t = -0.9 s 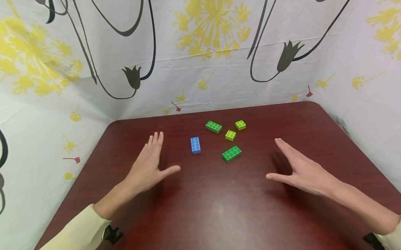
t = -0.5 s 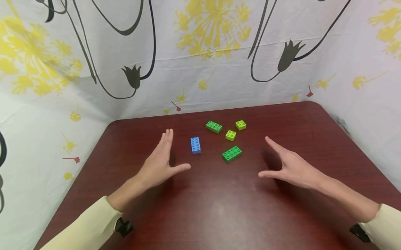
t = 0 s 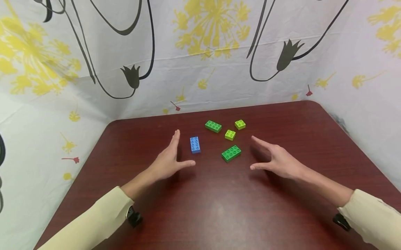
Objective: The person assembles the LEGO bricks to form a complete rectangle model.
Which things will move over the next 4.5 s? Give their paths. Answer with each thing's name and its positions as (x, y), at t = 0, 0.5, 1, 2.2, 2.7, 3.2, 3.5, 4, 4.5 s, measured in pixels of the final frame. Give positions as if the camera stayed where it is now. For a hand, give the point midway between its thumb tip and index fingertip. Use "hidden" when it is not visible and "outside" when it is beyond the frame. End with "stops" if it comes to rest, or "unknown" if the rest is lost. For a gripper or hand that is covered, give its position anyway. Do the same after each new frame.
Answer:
blue 2x4 brick: (195, 144) (195, 144) (195, 144) (195, 143) (197, 142) (200, 143) (201, 145) (205, 148) (209, 156)
left hand: (190, 146) (194, 145) (198, 147) (200, 143) (199, 142) (200, 142) (200, 143) (205, 149) (208, 155)
right hand: (255, 152) (245, 148) (240, 148) (238, 150) (237, 151) (239, 150) (240, 149) (241, 151) (239, 155)

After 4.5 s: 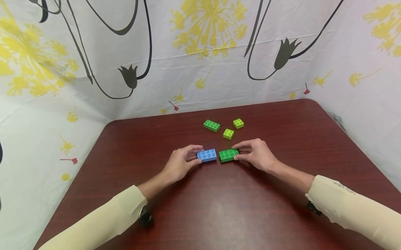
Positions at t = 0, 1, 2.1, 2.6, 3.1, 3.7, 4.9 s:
right hand: (237, 154) (236, 159) (235, 160) (235, 160) (235, 160) (232, 152) (220, 125)

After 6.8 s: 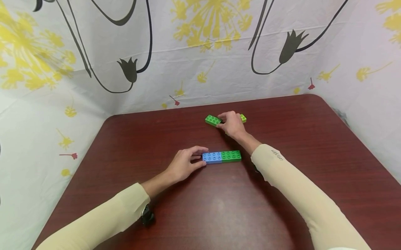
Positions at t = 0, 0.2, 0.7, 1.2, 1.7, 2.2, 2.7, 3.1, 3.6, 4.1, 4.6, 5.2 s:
bright green 2x4 brick: (213, 121) (212, 120) (211, 118) (212, 126) (217, 140) (220, 150) (221, 153) stops
right hand: (221, 121) (221, 119) (220, 118) (222, 126) (227, 140) (230, 151) (231, 153) stops

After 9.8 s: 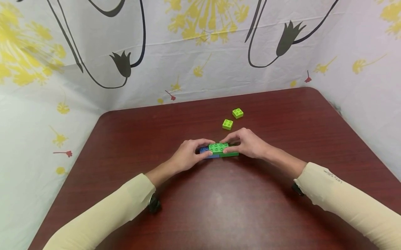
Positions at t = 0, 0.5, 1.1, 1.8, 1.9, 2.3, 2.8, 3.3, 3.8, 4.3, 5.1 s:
lime 2x2 brick: (227, 124) (227, 124) (227, 124) (227, 124) (227, 124) (227, 124) (227, 124) (227, 124) (228, 124) (229, 123) (235, 132)
right hand: (226, 149) (225, 149) (226, 146) (232, 128) (233, 127) (233, 123) (232, 121) (231, 122) (231, 122) (233, 121) (237, 132)

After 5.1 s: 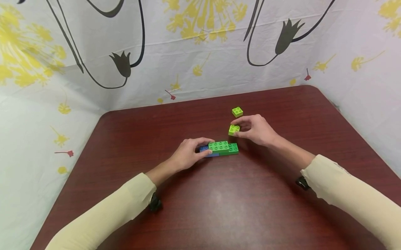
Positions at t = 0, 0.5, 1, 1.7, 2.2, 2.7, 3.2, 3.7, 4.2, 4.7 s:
lime 2x2 brick: (234, 130) (233, 140) (233, 143) stops
right hand: (237, 130) (236, 140) (236, 145) (236, 146) (235, 146) (235, 147) (235, 147) (234, 147) (229, 146) (228, 146)

